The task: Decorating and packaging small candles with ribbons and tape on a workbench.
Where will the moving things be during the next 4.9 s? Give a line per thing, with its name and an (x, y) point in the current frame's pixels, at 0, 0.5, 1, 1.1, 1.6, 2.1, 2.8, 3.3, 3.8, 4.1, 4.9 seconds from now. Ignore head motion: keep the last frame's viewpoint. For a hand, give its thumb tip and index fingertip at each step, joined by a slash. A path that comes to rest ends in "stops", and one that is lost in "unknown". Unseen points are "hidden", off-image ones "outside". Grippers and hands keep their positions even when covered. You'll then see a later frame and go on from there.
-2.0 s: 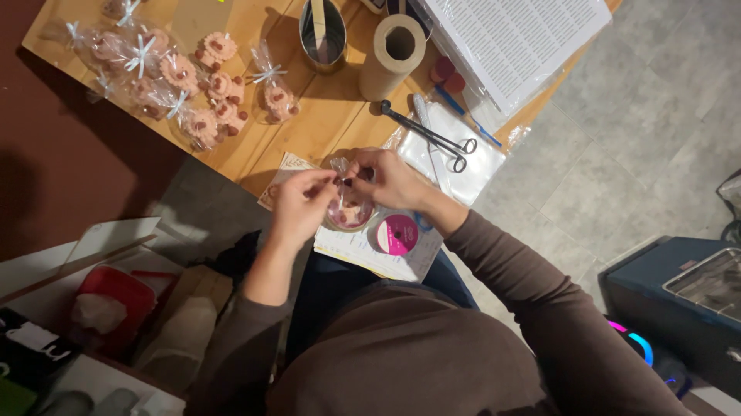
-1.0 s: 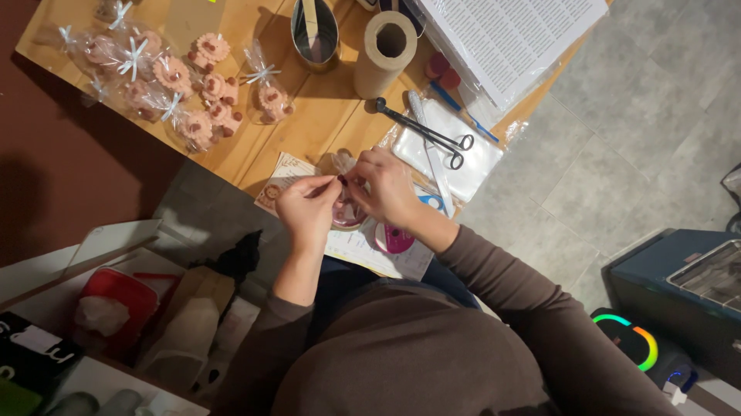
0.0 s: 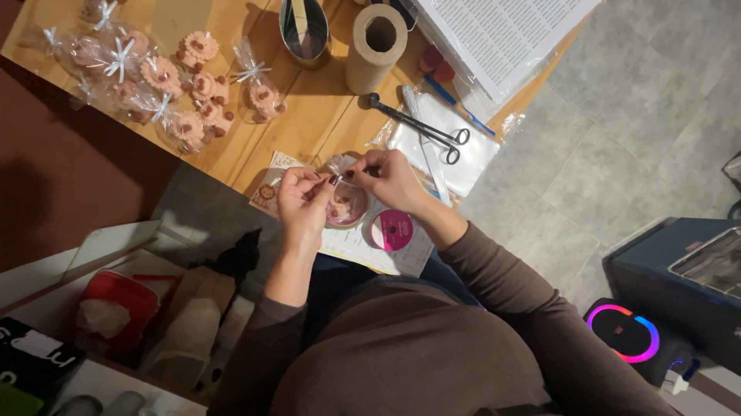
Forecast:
left hand: (331, 182)/(315, 179) (332, 183)/(315, 178) (333, 180)/(316, 175) (333, 179)/(316, 175) (333, 180)/(318, 174) (335, 180)/(320, 176) (323, 179)/(307, 175) (334, 192)/(327, 189) (343, 192)/(335, 190) (345, 205)/(338, 198) (346, 196)/(337, 196)
right hand: (354, 174)/(353, 175) (357, 176)/(352, 172) (351, 178)/(353, 176) (352, 178)/(353, 177) (351, 179)/(349, 178) (354, 181)/(349, 178) (358, 175)/(360, 171) (354, 177)/(343, 170) (352, 183)/(350, 171) (352, 182)/(353, 176) (355, 191)/(351, 182)

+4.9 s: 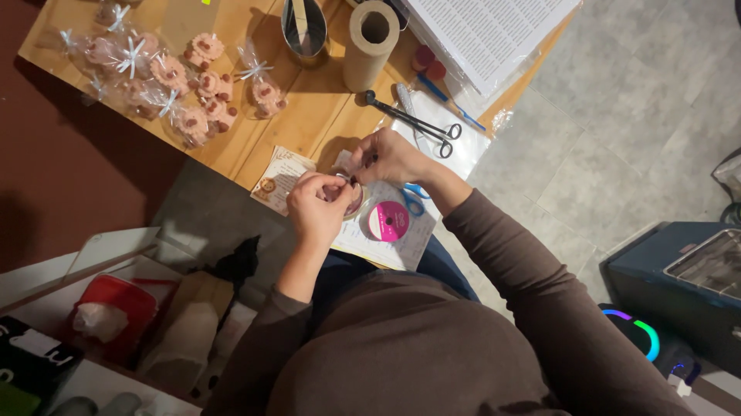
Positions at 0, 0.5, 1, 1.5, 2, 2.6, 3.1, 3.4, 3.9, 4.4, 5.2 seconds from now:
left hand: (348, 185)/(340, 184) (350, 190)/(338, 191) (352, 189)/(342, 181) (348, 188)/(337, 187) (339, 188)/(323, 176) (330, 176)/(327, 162) (333, 178)/(317, 148) (332, 178)/(321, 145) (331, 174)/(310, 142) (332, 177)/(312, 143) (331, 181)/(316, 144)
right hand: (356, 179)/(353, 171) (358, 178)/(355, 170) (357, 180)/(353, 173) (353, 179)/(350, 172) (357, 179)/(353, 172) (349, 181)/(343, 174) (346, 176)/(334, 154) (358, 175)/(334, 147) (348, 169)/(341, 145) (353, 175)/(346, 152) (346, 170)/(348, 167)

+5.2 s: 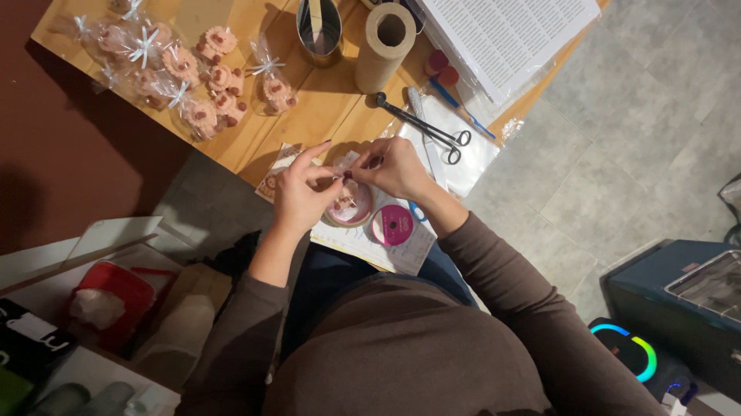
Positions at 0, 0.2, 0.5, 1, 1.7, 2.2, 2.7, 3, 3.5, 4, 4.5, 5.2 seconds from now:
left hand: (340, 182)/(327, 143) (335, 188)/(328, 144) (330, 184)/(327, 166) (333, 191)/(332, 182) (335, 187)/(331, 181) (332, 185)/(327, 183) (336, 188)/(325, 166) (334, 184)/(316, 150) (338, 185)/(322, 148) (337, 182)/(319, 146) (341, 185)/(326, 145) (333, 187)/(323, 151)
right hand: (356, 172)/(358, 168) (353, 171)/(357, 169) (355, 171)/(352, 166) (361, 173)/(357, 173) (356, 177)/(358, 180) (359, 183)/(358, 183) (362, 186)/(352, 176) (365, 183)/(356, 167) (360, 192)/(359, 183) (371, 190)/(360, 176) (358, 176)/(360, 175) (367, 171)/(363, 162)

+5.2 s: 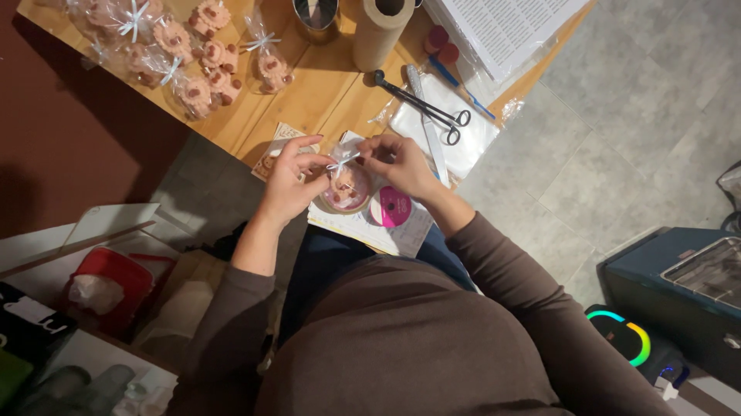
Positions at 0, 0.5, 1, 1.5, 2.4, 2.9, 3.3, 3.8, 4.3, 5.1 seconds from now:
pink candle in clear bag with white ribbon: (343, 180) (344, 183) (344, 186) (337, 176) (334, 166) (346, 178) (346, 179) (344, 178) (345, 150) (233, 117)
black wick trimmer: (419, 103) (419, 103) (419, 103) (419, 107) (441, 161) (417, 220) (414, 216) (408, 212) (413, 215) (442, 145)
left hand: (330, 177)/(321, 140) (335, 177)/(322, 141) (336, 175)/(324, 139) (329, 168)/(308, 137) (331, 177)/(292, 136) (344, 185)/(299, 149) (349, 183)/(303, 153) (348, 181)/(303, 152) (336, 157)/(291, 130) (219, 118)/(195, 107)
right hand: (365, 160)/(361, 152) (362, 174)/(361, 172) (363, 180)/(362, 176) (453, 135)/(458, 115) (480, 203)/(457, 188) (459, 265)/(432, 246) (452, 265)/(430, 243) (445, 262)/(425, 246) (453, 264)/(428, 247) (461, 185)/(469, 178)

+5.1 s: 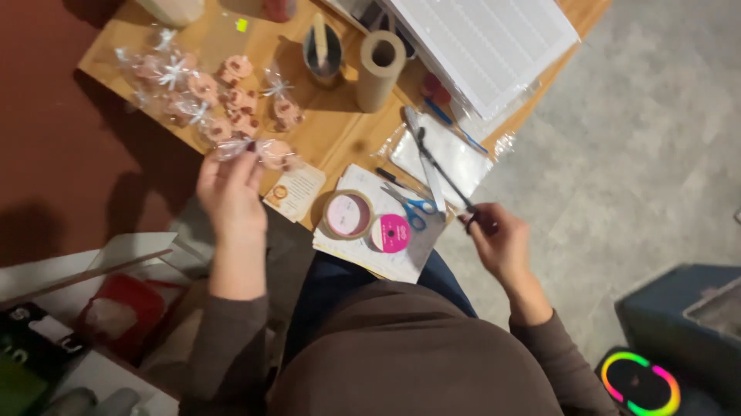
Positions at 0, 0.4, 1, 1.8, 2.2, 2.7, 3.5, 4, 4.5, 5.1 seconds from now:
pink candle in clear bag with white ribbon: (264, 151) (280, 157) (302, 122) (296, 97) stops
black wick trimmer: (448, 180) (450, 159) (445, 155) (447, 141) (447, 141) (428, 123) (414, 149) (405, 154) (389, 152) (374, 133)
silver table knife: (426, 159) (426, 159) (426, 159) (426, 159) (426, 159) (426, 159) (429, 154) (443, 135) (470, 116) (448, 93)
left hand: (251, 153)/(232, 143) (274, 146)/(268, 134) (294, 106)/(286, 97) (262, 203)/(257, 197) (296, 200)/(293, 193) (320, 230)/(318, 221) (409, 156)/(417, 143) (392, 163)/(406, 150) (384, 160)/(394, 157) (429, 155)/(425, 143)
right hand: (468, 218)/(475, 211) (470, 193)/(474, 182) (462, 193)/(470, 168) (470, 214)/(479, 194) (478, 219)/(482, 206) (435, 171)/(448, 138) (422, 132)/(435, 134) (437, 101)/(452, 100) (511, 143)/(497, 131) (509, 130)/(529, 122)

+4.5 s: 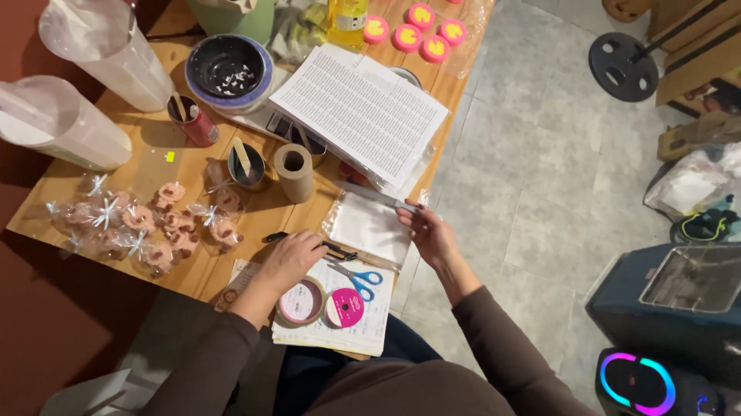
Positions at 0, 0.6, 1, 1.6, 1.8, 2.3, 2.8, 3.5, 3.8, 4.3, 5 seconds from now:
black wick trimmer: (322, 245) (302, 233) (307, 239) stops
silver table knife: (381, 198) (359, 181) (359, 181) (359, 181) (359, 181) (359, 181) (359, 181) (359, 181) (359, 181) (359, 181) hidden
empty clear cellophane bag: (370, 226) (370, 226) (392, 227) (411, 239) (403, 270) (370, 392) (364, 412) outside outside (378, 411) (293, 189)
left hand: (315, 256)/(323, 251) (351, 243)/(346, 234) (368, 223)/(389, 217) (384, 244)/(383, 225) (385, 255)/(391, 235) outside/(347, 392) outside outside outside outside/(358, 409) (278, 207)/(254, 178)
right hand: (423, 210)/(409, 202) (415, 201)/(428, 192) (417, 222)/(425, 227) (452, 232)/(446, 229) (443, 266)/(434, 263) (398, 375)/(396, 373) outside outside/(437, 415) outside (418, 413)/(401, 408) (313, 193)/(312, 185)

